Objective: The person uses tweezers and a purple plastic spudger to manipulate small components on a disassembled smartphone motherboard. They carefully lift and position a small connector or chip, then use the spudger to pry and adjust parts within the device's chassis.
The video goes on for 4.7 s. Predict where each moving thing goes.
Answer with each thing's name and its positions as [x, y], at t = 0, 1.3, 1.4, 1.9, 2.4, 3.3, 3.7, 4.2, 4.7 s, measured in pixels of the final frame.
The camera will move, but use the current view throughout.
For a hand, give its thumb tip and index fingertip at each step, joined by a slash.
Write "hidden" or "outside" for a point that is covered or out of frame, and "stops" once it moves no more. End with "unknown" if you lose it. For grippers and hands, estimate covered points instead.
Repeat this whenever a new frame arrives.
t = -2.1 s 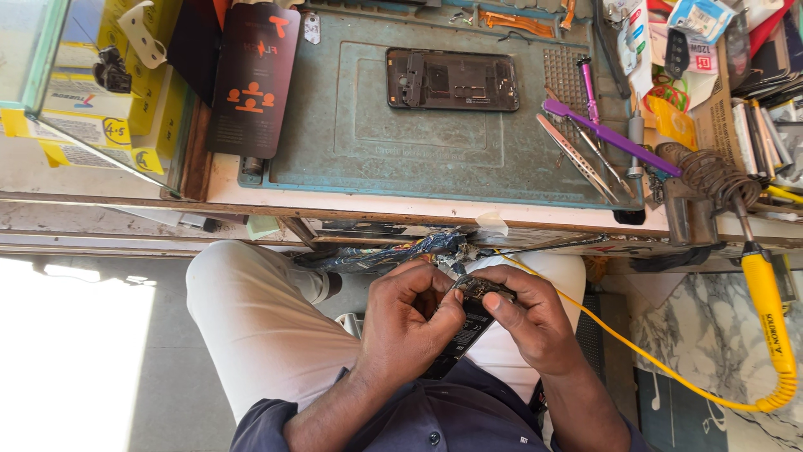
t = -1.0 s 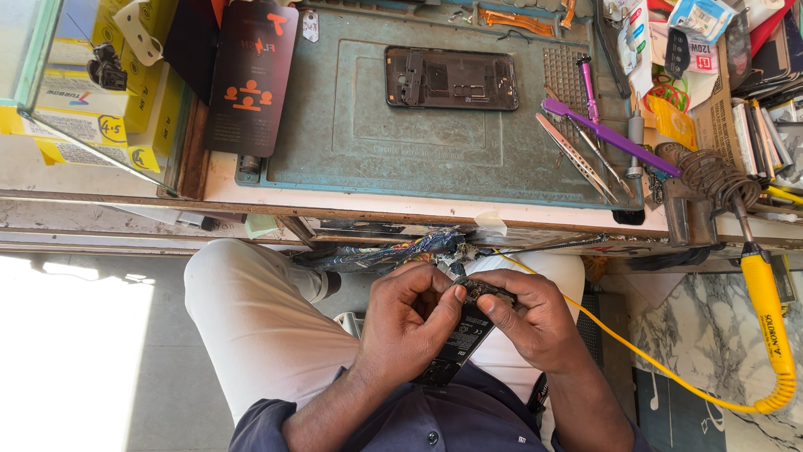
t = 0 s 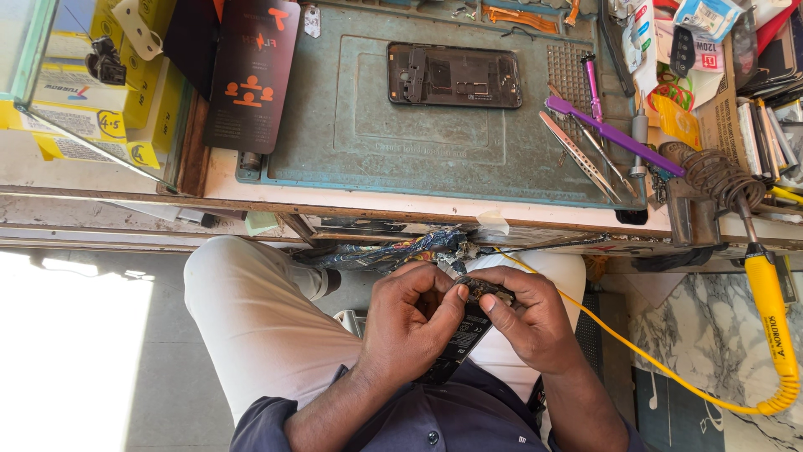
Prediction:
silver metal tweezers: [578, 154] [578, 154] [578, 154] [587, 153] [565, 275] [555, 278] [588, 274] [604, 282] [521, 277]
left hand: [463, 290]/[451, 305] [458, 287]/[449, 304] [454, 284]/[444, 307] [448, 284]/[436, 306] [450, 279]/[441, 301] [455, 280]/[444, 303] [457, 280]/[447, 303] [453, 276]/[443, 302] [459, 281]/[448, 302]
right hand: [483, 301]/[471, 281] [496, 289]/[479, 268] [532, 252]/[524, 233] [597, 172]/[605, 149] [550, 283]/[546, 271] [536, 280]/[528, 275] [578, 272]/[560, 270] [616, 283]/[566, 290] [492, 296]/[482, 277]

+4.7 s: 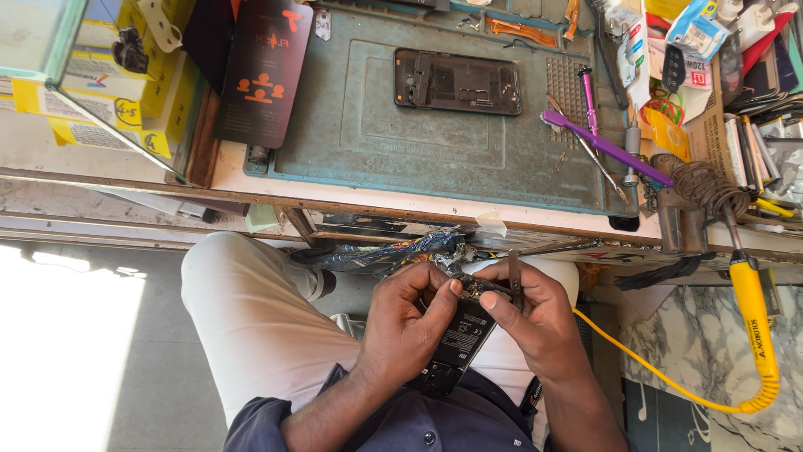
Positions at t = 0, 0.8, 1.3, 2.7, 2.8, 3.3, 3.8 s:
opened smartphone with exposed battery: [457, 336] [457, 337] [458, 337] [476, 325] stops
silver metal tweezers: [516, 281] [516, 281] [519, 282] [526, 319] stops
left hand: [457, 284]/[445, 304] [460, 286]/[447, 306] [463, 290]/[450, 305] [439, 279]/[448, 272] stops

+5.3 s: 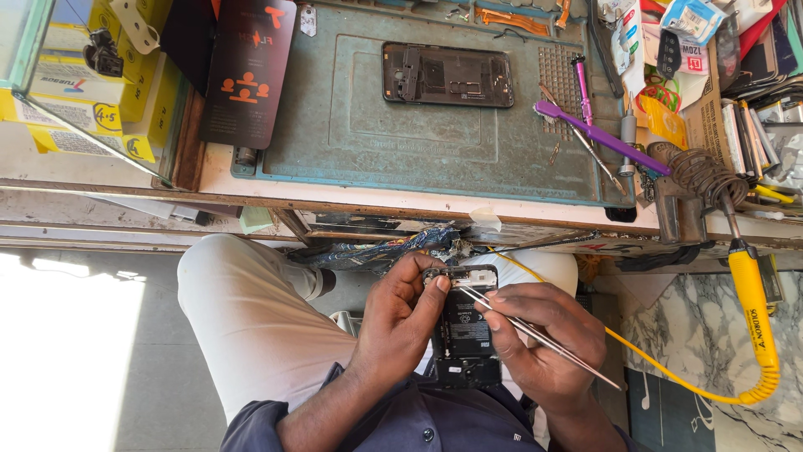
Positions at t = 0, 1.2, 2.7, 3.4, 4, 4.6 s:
silver metal tweezers: [538, 336] [529, 331] [565, 341] [527, 307] stops
left hand: [445, 278]/[446, 279] [450, 287]/[450, 277] [445, 282]/[448, 280] [462, 297]/[462, 291] [467, 303]/[455, 301] [464, 305]/[457, 305]
right hand: [489, 313]/[498, 299] [478, 309]/[489, 293] [516, 317]/[525, 299] [484, 305]/[488, 282] stops

